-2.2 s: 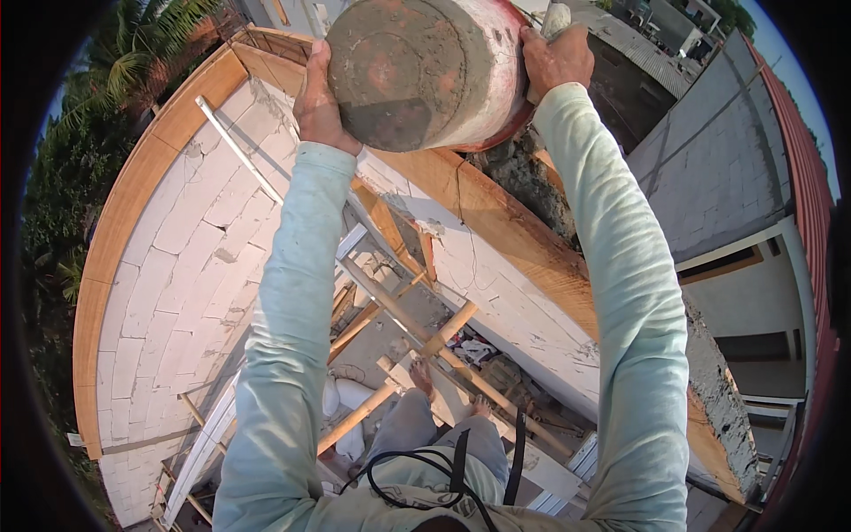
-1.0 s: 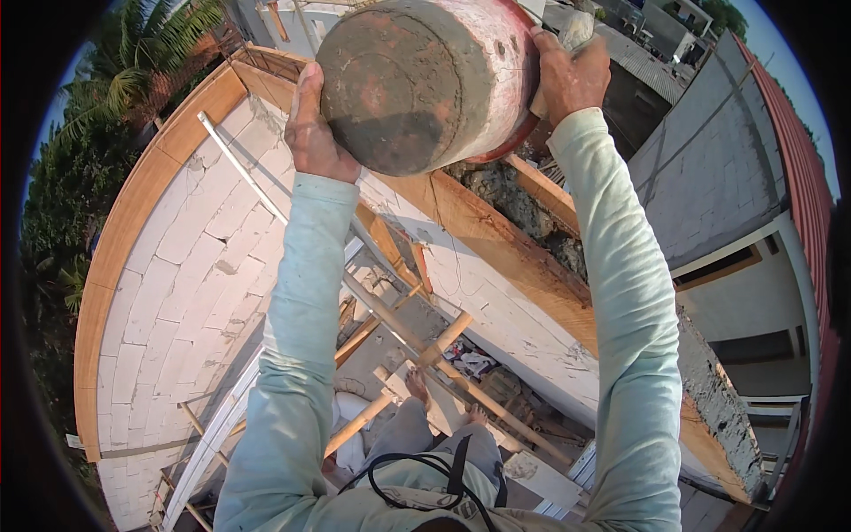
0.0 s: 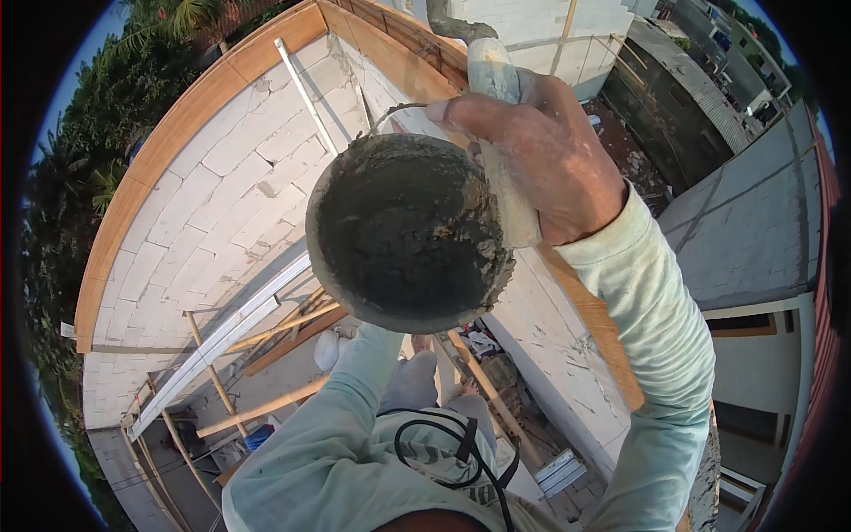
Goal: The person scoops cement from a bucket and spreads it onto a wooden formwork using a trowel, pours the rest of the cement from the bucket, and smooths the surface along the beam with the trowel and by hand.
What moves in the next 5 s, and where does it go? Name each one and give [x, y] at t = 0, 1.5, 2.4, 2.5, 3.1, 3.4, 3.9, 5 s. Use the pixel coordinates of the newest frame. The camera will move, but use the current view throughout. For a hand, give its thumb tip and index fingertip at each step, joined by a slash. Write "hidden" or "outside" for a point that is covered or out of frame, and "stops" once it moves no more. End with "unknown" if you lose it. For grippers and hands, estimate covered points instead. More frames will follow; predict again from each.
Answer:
cement-coated red bucket: [407, 233] [353, 309] [301, 353] [304, 350] [299, 367] [298, 367] [296, 357] [302, 351]
metal trowel: [479, 43] [565, 182] [600, 155] [581, 123] [620, 204] [614, 206] [628, 205] [569, 143]
left hand: [367, 237]/[378, 225] [306, 309]/[296, 300] [259, 361]/[258, 358] [262, 357]/[261, 354] [260, 371]/[263, 371] [260, 370]/[263, 370] [257, 365]/[260, 365] [264, 362]/[264, 361]
right hand: [472, 161]/[450, 114] [583, 253]/[610, 218] [657, 191]/[654, 158] [638, 153]/[631, 124] [682, 248]/[684, 226] [664, 248]/[665, 229] [664, 270]/[675, 240] [611, 183]/[613, 161]

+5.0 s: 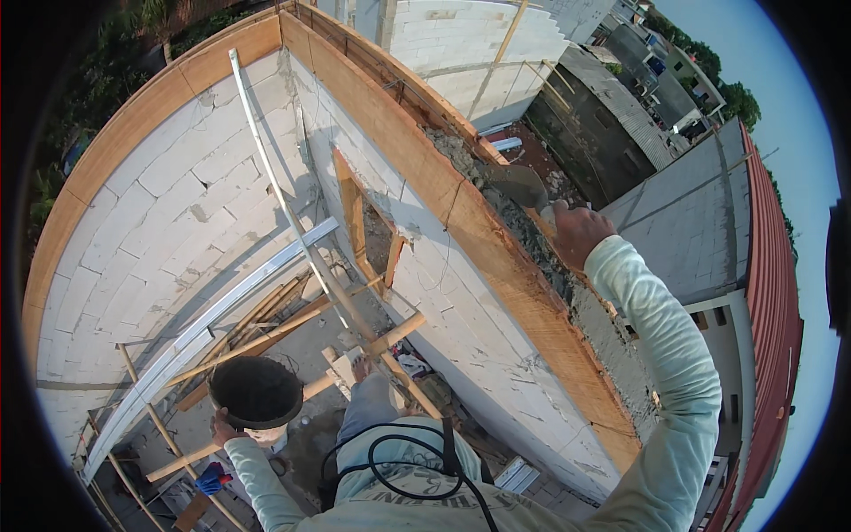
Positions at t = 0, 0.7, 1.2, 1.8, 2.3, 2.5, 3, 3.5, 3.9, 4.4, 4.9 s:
cement-coated red bucket: [255, 392] [255, 393] [252, 378] [240, 383] [249, 376] [255, 361] [277, 336] [314, 332] [325, 338] [349, 320] [358, 316]
metal trowel: [529, 194] [515, 205] [458, 149] [457, 140] [452, 135] [456, 138] [366, 295] [353, 344] [332, 362] [386, 344] [576, 281]
left hand: [219, 407]/[218, 405] [219, 403]/[211, 402] [215, 394]/[211, 394] [207, 396]/[199, 399] [213, 386]/[204, 383] [219, 369]/[211, 361] [235, 326]/[210, 307] [294, 314]/[259, 276] [298, 328]/[261, 285] [285, 304]/[251, 275] [303, 302]/[264, 270]
right hand: [564, 230]/[567, 211] [548, 244]/[551, 227] [488, 183]/[488, 173] [492, 160]/[494, 153] [492, 158]/[487, 150] [488, 161]/[485, 151] [428, 327]/[413, 294] [381, 345]/[377, 334] [347, 373]/[340, 347] [433, 387]/[425, 361] [584, 333]/[600, 300]

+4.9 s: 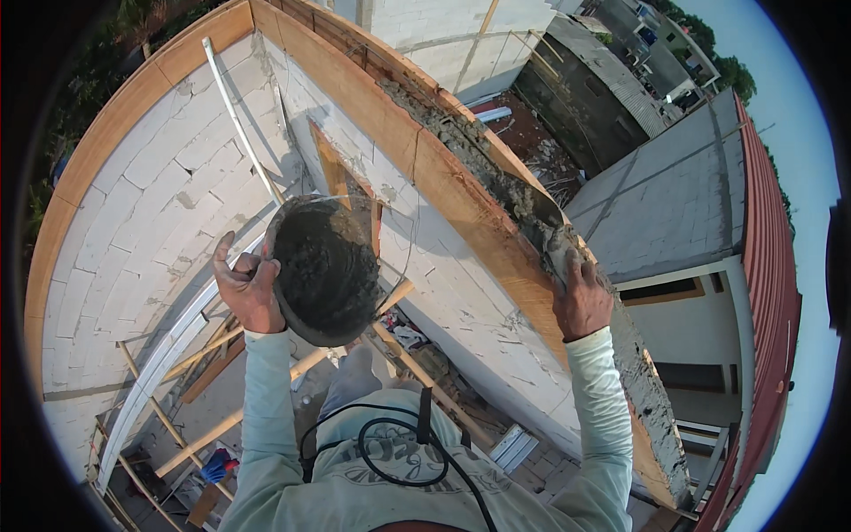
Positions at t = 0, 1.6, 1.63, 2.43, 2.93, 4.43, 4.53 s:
cement-coated red bucket: [323, 270] [346, 291] [345, 293] [331, 274] [280, 287] [275, 336] [276, 338]
metal trowel: [548, 226] [372, 302] [372, 302] [374, 308] [565, 230] [588, 276] [594, 278]
left hand: [268, 259]/[233, 232] [320, 280]/[281, 230] [322, 282]/[284, 231] [261, 263]/[224, 238] [214, 289]/[186, 277] [213, 344]/[183, 333] [210, 345]/[181, 334]
right hand: [562, 282]/[575, 245] [380, 308]/[388, 301] [382, 315]/[386, 304] [432, 358]/[423, 328] [574, 301]/[592, 264] [607, 300]/[607, 283] [613, 303]/[614, 284]

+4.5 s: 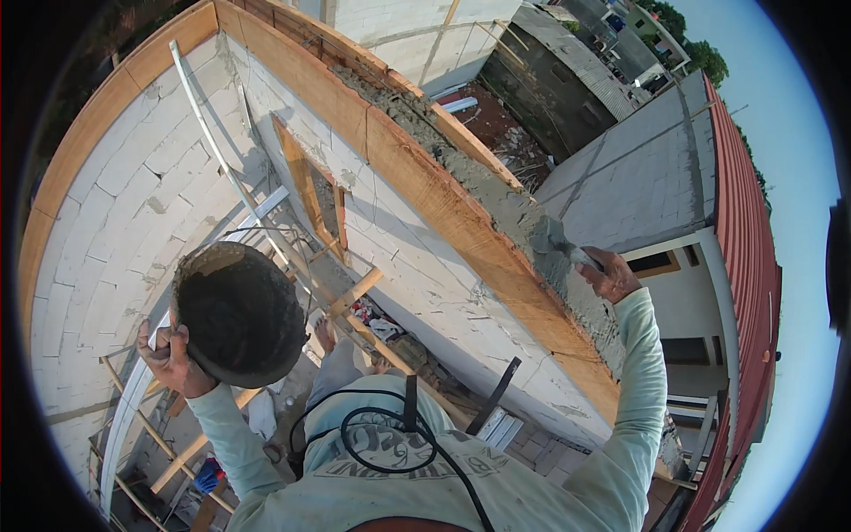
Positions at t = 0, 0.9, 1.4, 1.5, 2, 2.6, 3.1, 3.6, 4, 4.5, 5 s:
cement-coated red bucket: [239, 315] [276, 311] [303, 289] [304, 289] [312, 282] [272, 268] [241, 290] [256, 293] [271, 274] stops
metal trowel: [556, 243] [589, 273] [397, 261] [385, 253] [348, 326] [442, 232] [516, 181] [485, 160] [396, 212] [319, 226] [306, 248]
left hand: [176, 324]/[149, 316] [212, 306]/[174, 285] [258, 267]/[220, 232] [268, 261]/[231, 225] [291, 251]/[259, 222] [213, 262]/[185, 247] [188, 296]/[163, 285] [203, 293]/[176, 280] [224, 262]/[194, 242] stops
right hand: [577, 266]/[578, 250] [604, 309]/[608, 299] [457, 310]/[450, 275] [434, 293]/[423, 264] [382, 329]/[369, 315] [490, 294]/[484, 277] [521, 215]/[526, 176] [509, 218]/[512, 179] [456, 273]/[453, 228] [370, 258]/[353, 227] [350, 268]/[342, 239]

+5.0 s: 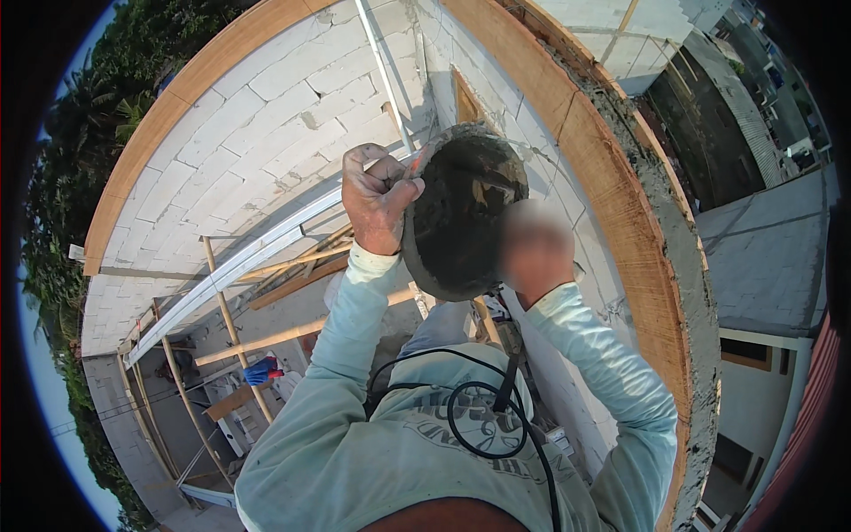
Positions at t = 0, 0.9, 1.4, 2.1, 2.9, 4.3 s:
cement-coated red bucket: [463, 211] [437, 201] [428, 208] [427, 216] [425, 220] [422, 200]
metal trowel: [489, 199] [422, 232] [430, 241] [431, 195] [438, 254] [452, 176]
left hand: [411, 181]/[381, 151] [358, 168]/[326, 132] [351, 174]/[319, 143] [344, 185]/[309, 153] [349, 189]/[313, 161] [362, 185]/[322, 162]
right hand: [527, 235]/[528, 205] [464, 264]/[461, 232] [472, 266]/[469, 233] [473, 251]/[471, 214] [484, 270]/[475, 239] [501, 217]/[500, 177]

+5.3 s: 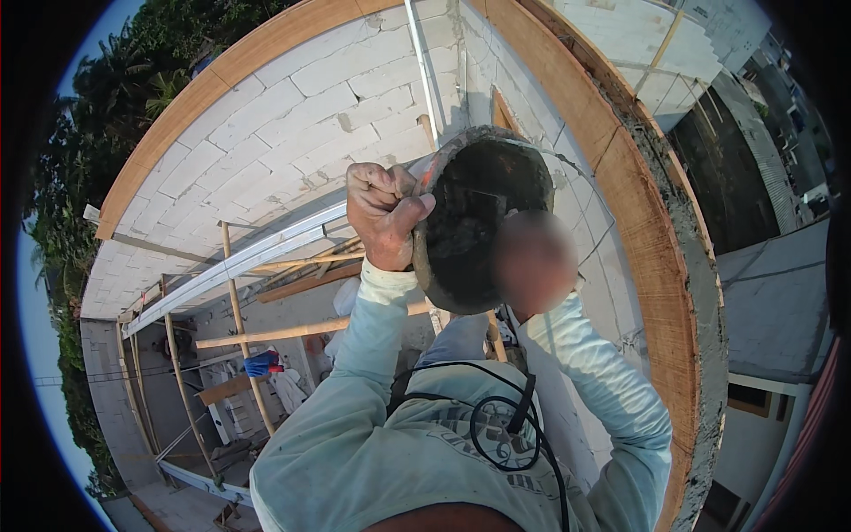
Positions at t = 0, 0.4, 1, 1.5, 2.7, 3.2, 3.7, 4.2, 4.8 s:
cement-coated red bucket: [481, 219] [474, 221] [473, 215] [475, 213] [487, 207] [487, 204] [425, 205] [366, 226] [374, 225]
metal trowel: [489, 210] [486, 206] [478, 253] [508, 218] [503, 235] [473, 248] [550, 253] [707, 198] [680, 192]
left hand: [422, 196]/[380, 175] [408, 203]/[368, 183] [402, 189]/[361, 172] [413, 192]/[372, 174] [454, 185]/[418, 162] [449, 189]/[411, 166] [362, 184]/[342, 187] [317, 211]/[307, 215] [328, 213]/[318, 222]
right hand: [523, 246]/[529, 215] [523, 251]/[526, 218] [517, 277]/[515, 243] [549, 263]/[546, 227] [523, 252]/[525, 242] [506, 271]/[500, 246] [594, 307]/[598, 279] [708, 261]/[726, 238] [703, 219]/[710, 202]

